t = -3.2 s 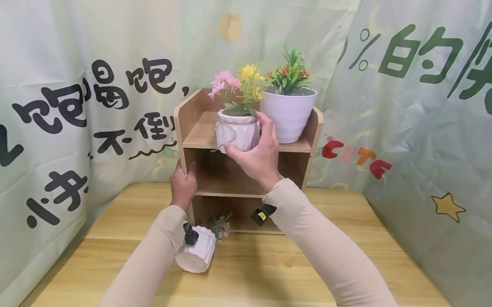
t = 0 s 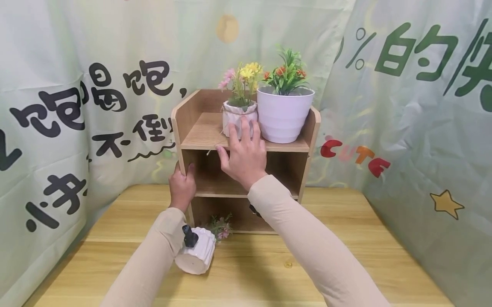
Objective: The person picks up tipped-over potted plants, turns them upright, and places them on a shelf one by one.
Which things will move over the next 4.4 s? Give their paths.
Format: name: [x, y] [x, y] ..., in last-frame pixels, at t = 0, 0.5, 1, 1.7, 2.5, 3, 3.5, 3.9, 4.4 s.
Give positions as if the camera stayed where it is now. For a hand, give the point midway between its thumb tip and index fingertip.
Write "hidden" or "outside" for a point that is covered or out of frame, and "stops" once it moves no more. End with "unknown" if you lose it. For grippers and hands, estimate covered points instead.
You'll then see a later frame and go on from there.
left hand: [194, 163] [194, 163] [193, 163] [193, 162] [194, 166] [197, 187] [203, 219] [206, 230] [208, 237]
right hand: [228, 135] [235, 148] [268, 147] [309, 151] stops

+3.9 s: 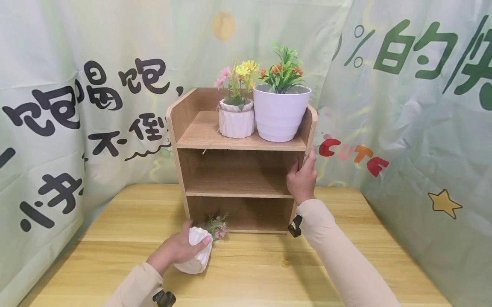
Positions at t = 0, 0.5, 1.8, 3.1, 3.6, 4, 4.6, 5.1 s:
small white pot with pink daisies: [193, 250] [194, 251] [193, 252] [197, 241] [194, 235] [189, 225] [184, 212] [182, 202]
left hand: [202, 230] [205, 236] [203, 240] [205, 231] [200, 227] [193, 219] [183, 207] [180, 195]

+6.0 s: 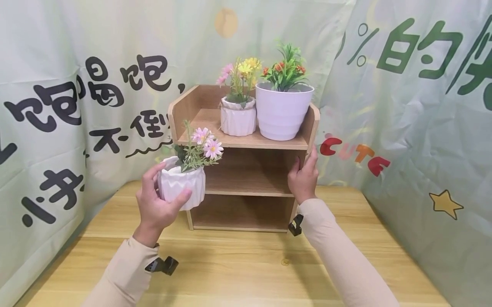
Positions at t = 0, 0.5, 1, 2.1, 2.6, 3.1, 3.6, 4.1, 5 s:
small white pot with pink daisies: [181, 184] [181, 174] [183, 164] [186, 145] [187, 136] [196, 130] [200, 126] [201, 122] [199, 120]
left hand: [179, 177] [178, 166] [179, 156] [185, 134] [187, 126] [201, 119] [206, 115] [205, 111] [213, 112]

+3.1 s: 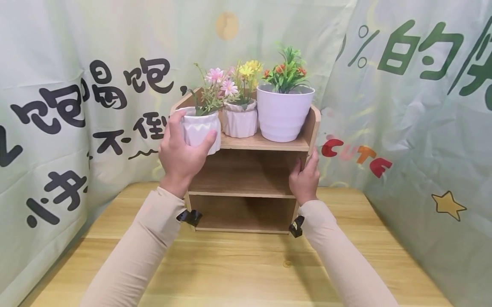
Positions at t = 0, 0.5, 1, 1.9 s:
small white pot with pink daisies: [198, 131] [202, 128] [203, 124] [201, 121]
left hand: [202, 120] [207, 116] [207, 112] [214, 114]

